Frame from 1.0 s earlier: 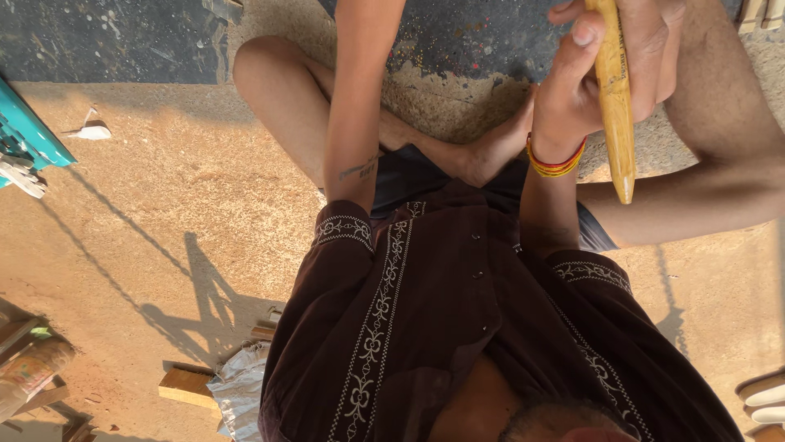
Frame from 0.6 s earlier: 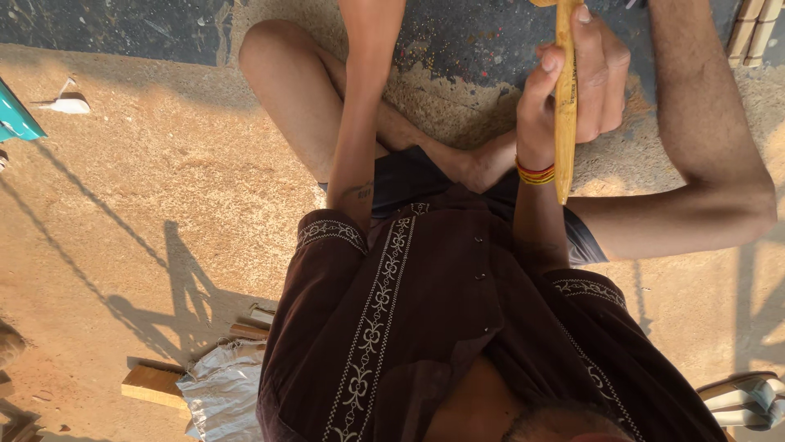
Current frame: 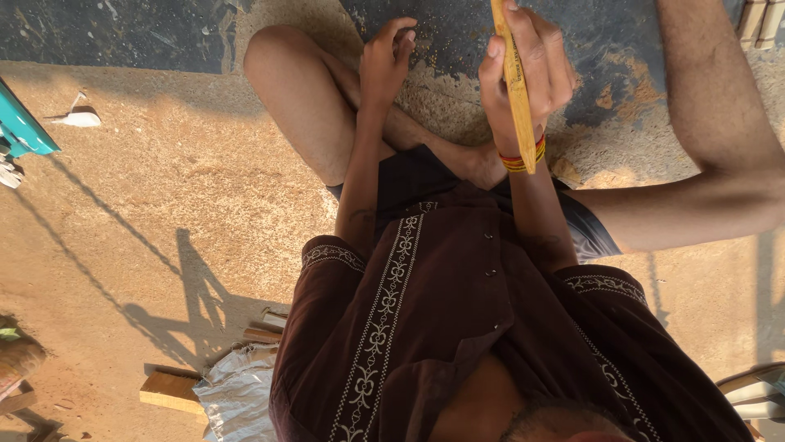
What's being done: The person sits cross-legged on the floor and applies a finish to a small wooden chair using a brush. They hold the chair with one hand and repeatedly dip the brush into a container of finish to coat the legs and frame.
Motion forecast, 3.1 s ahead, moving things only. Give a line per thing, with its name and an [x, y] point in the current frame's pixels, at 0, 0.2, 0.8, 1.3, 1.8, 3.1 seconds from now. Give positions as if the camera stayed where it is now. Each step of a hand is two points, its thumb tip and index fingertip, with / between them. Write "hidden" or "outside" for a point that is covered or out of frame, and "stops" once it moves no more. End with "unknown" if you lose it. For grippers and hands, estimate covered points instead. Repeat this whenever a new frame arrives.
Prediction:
yellow-handled paintbrush: [515, 76] [556, 80] [539, 70] [534, 68] [511, 56] [483, 43]
left hand: [412, 36]/[411, 21] [413, 40]/[411, 26] [415, 43]/[413, 30] [417, 43]/[413, 31] [418, 45]/[416, 33] [415, 48]/[412, 38]
right hand: [502, 32]/[518, 3] [542, 38]/[563, 4] [522, 27]/[538, 2] [510, 26]/[516, 13] [485, 14]/outside [473, 2]/outside

